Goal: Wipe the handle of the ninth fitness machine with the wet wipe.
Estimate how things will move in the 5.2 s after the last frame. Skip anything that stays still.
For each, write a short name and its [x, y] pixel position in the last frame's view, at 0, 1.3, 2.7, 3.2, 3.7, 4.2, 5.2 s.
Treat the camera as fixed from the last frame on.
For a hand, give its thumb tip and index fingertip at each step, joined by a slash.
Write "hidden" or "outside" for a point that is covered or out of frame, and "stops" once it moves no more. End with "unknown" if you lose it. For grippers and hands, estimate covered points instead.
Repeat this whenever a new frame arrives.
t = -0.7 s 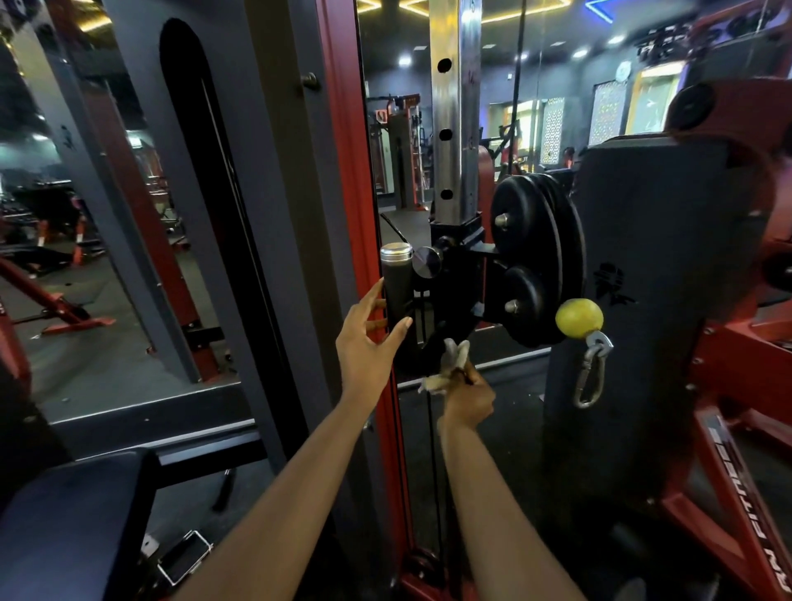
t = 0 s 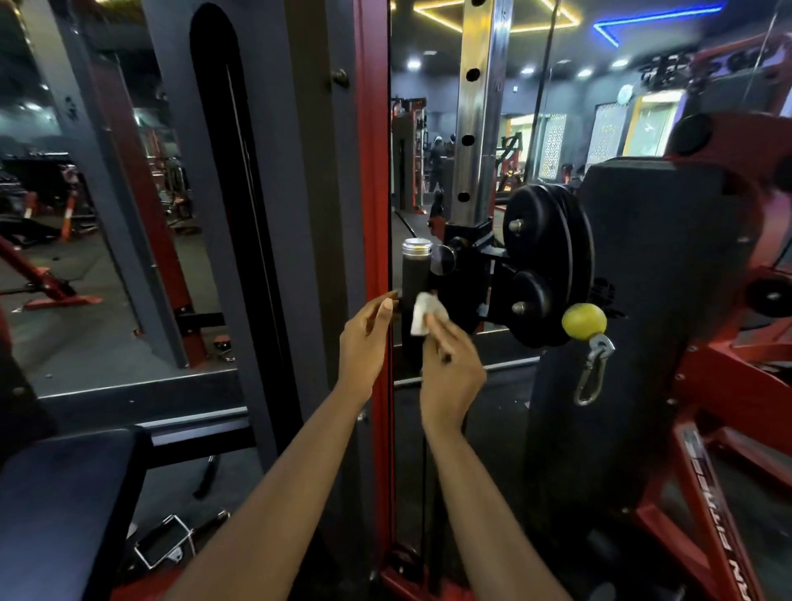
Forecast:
white wet wipe: [427, 313] [421, 354] [426, 336] [425, 336] [444, 333] [436, 368] outside
left hand: [389, 303]/[398, 293] [401, 315]/[398, 298] [428, 330]/[403, 287] [428, 333]/[406, 290] [424, 334]/[402, 291] [419, 337]/[393, 294] outside
right hand: [424, 334]/[432, 309] [434, 364]/[422, 349] [431, 345]/[436, 347] [433, 347]/[419, 345] [444, 339]/[436, 330] [451, 358]/[450, 353] outside

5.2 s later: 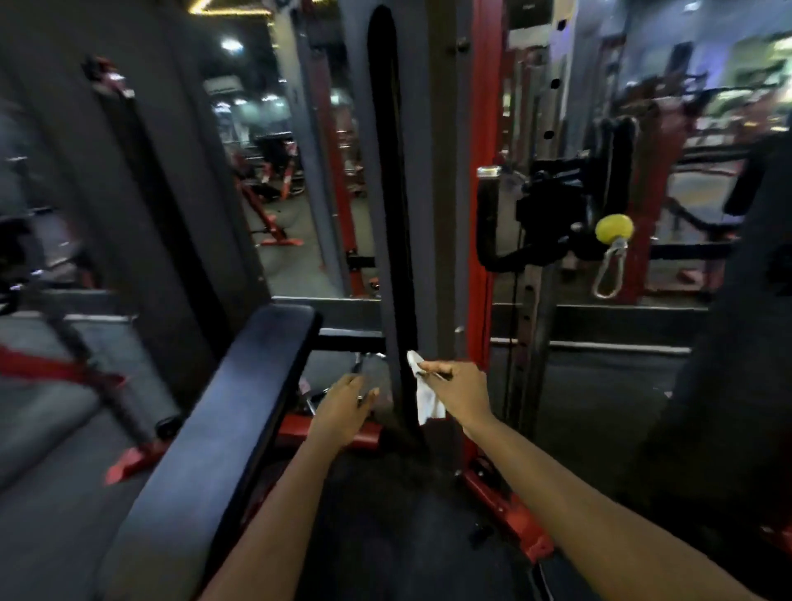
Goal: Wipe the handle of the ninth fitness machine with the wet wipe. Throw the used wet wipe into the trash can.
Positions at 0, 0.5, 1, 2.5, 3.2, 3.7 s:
white wet wipe: [424, 388] outside hidden hidden hidden hidden
left hand: [374, 394]/[371, 381] outside unknown
right hand: [420, 372]/[420, 365] outside unknown

